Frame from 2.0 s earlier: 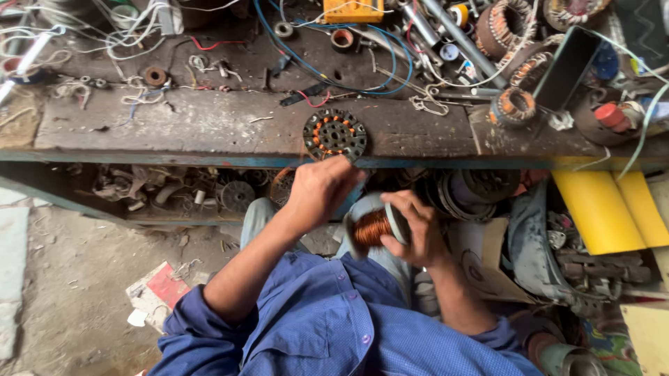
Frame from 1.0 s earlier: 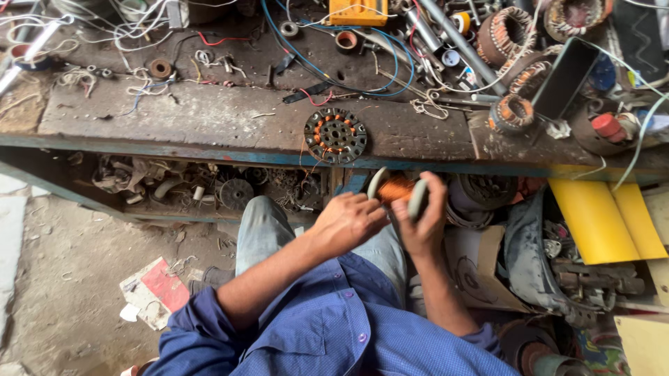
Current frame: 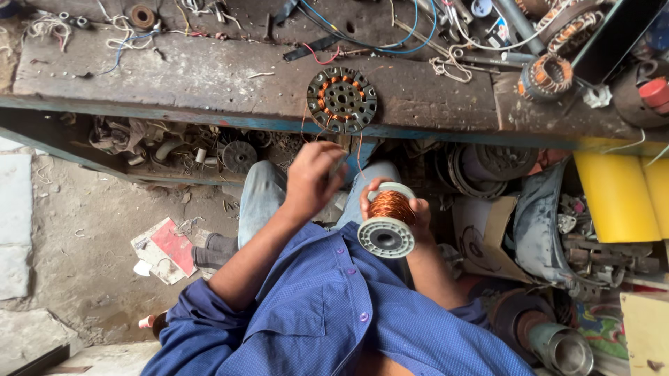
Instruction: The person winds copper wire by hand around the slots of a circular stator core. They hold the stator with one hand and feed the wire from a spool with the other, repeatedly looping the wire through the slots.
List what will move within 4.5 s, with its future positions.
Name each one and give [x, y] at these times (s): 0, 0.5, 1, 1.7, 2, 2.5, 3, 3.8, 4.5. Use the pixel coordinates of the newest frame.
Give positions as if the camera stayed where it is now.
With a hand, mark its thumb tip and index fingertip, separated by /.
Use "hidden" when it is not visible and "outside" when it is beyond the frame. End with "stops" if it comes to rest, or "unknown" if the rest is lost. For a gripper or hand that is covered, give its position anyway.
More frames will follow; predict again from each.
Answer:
grey spool of copper wire: [389, 217] [452, 204] [363, 215] [460, 166] [475, 94] [469, 92] stops
loose strand of copper wire: [360, 155] [391, 142] [334, 179] [322, 153] [326, 151] [366, 148] [417, 144] [385, 142] [419, 148]
left hand: [343, 168]/[342, 152] [328, 153]/[320, 162] [318, 157]/[321, 165] [317, 165]/[321, 169] [320, 175]/[323, 179] [326, 144]/[317, 105] [342, 142]/[333, 100] [339, 144]/[332, 99] [338, 142]/[327, 105]
right hand: [417, 200]/[372, 189] [477, 188]/[433, 170] [381, 217]/[355, 187] [460, 171]/[475, 138] [470, 105]/[488, 60] [363, 150]/[366, 120] [360, 153]/[359, 146] [398, 150]/[388, 143] [350, 152]/[348, 143]

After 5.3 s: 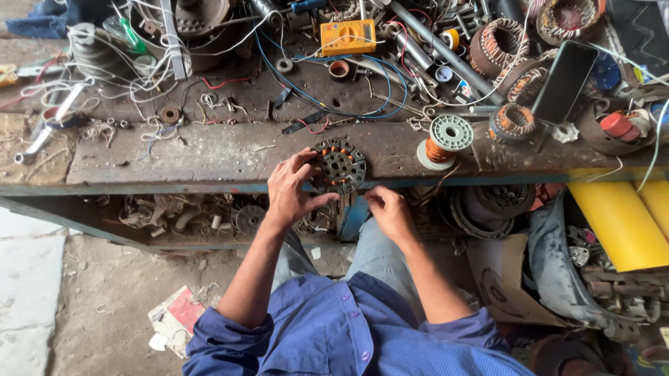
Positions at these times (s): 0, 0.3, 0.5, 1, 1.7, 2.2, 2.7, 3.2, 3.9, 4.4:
loose strand of copper wire: [418, 201] [427, 198] [423, 198] [407, 206] [426, 209] [406, 213] [400, 202] [416, 190] [425, 188] hidden
right hand: [369, 199]/[366, 194] [363, 188]/[358, 188] [366, 190]/[361, 191] [345, 209]/[340, 207] [389, 204]/[384, 207] [339, 230]/[336, 224] [349, 195]/[342, 203] [378, 187]/[371, 195] [346, 214]/[341, 220] [350, 201]/[347, 198]

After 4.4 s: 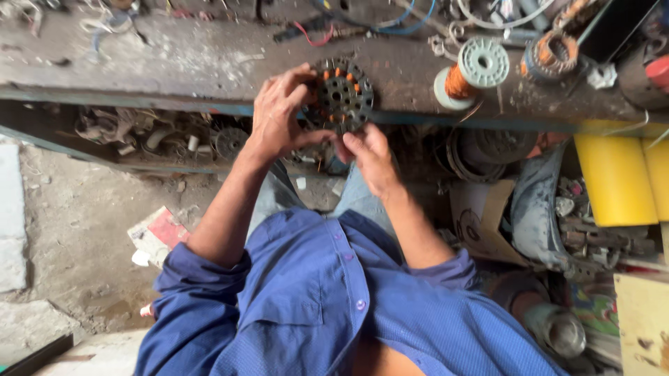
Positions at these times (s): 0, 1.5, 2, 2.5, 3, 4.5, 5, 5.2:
loose strand of copper wire: hidden [425, 157] [444, 139] [464, 120] [449, 126] [473, 128] [485, 130] [487, 127]
right hand: [349, 139]/[346, 135] [351, 148]/[344, 147] [336, 155]/[332, 151] [373, 158]/[375, 167] [320, 173]/[322, 179] [332, 156]/[322, 153] [367, 160]/[359, 158] [384, 160]/[375, 159]

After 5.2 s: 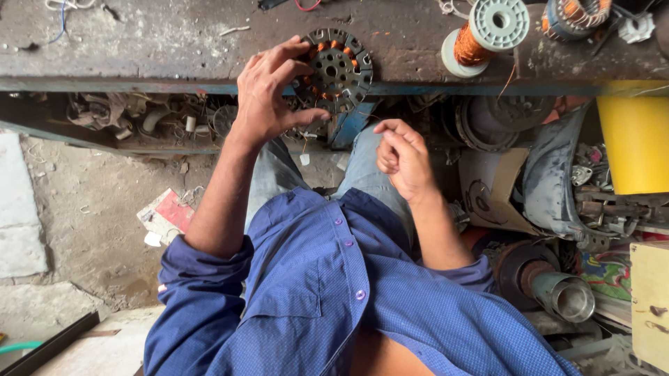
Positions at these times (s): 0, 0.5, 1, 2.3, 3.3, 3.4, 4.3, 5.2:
right hand: [387, 133]/[378, 132] [329, 156]/[317, 153] [341, 143]/[338, 120] [345, 134]/[337, 129] [333, 154]/[325, 152] [351, 148]/[342, 145] [315, 177]/[308, 177] [387, 194]/[375, 195]

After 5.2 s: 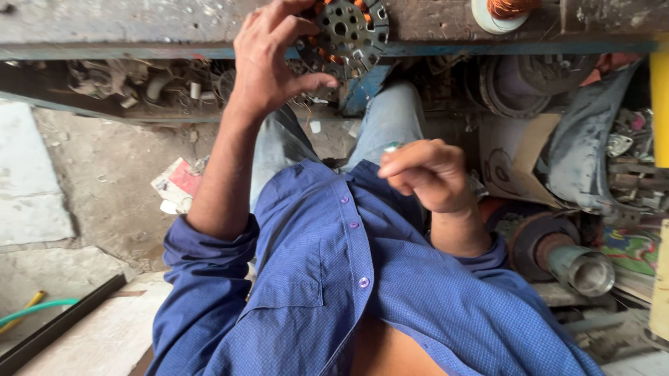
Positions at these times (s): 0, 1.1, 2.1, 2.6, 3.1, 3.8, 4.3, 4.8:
grey spool of copper wire: [502, 8] [502, 8] [502, 8] hidden hidden [556, 27] [478, 147] [470, 183]
loose strand of copper wire: hidden hidden hidden hidden hidden [455, 84] [445, 85] [427, 113]
left hand: [336, 87]/[309, 32] [338, 87]/[312, 31] [332, 88]/[315, 22] [317, 61]/[304, 9] [377, 97]/[361, 35] [436, 94]/[432, 120] [428, 80]/[409, 78] [413, 109]/[397, 106]
right hand: [399, 173]/[385, 173] [372, 91]/[361, 88] [366, 126]/[367, 104] unknown

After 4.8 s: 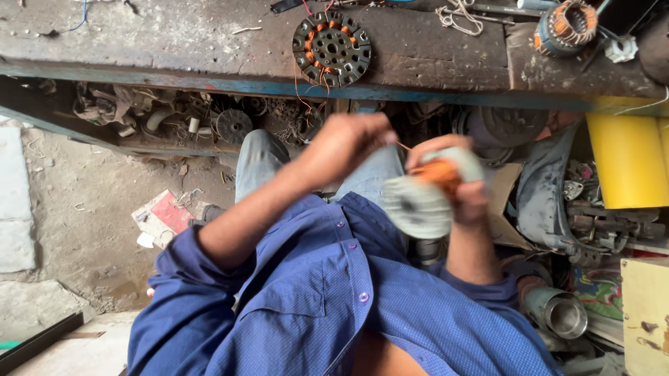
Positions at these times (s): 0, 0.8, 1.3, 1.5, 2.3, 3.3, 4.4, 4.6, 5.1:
grey spool of copper wire: [433, 188] [462, 121] [460, 164] [481, 154] [466, 127] [438, 130] [460, 132] [421, 153] [471, 132]
loose strand of copper wire: [403, 146] [418, 166] [400, 131] [316, 92] [419, 149] [413, 154] [420, 159] hidden hidden
left hand: [392, 142]/[379, 140] [401, 182]/[391, 181] [379, 145]/[362, 143] [335, 117]/[319, 122] [347, 136]/[335, 138] [389, 155]/[398, 154] [407, 168]/[405, 163] [409, 167]/[400, 164] [411, 170]/[400, 178]
right hand: [457, 176]/[432, 140] [480, 138]/[493, 103] [495, 156]/[447, 126] [503, 144]/[463, 116] [502, 130]/[485, 103] [472, 135]/[459, 112] [465, 149]/[481, 120] [431, 162]/[446, 129] [513, 123]/[481, 99]

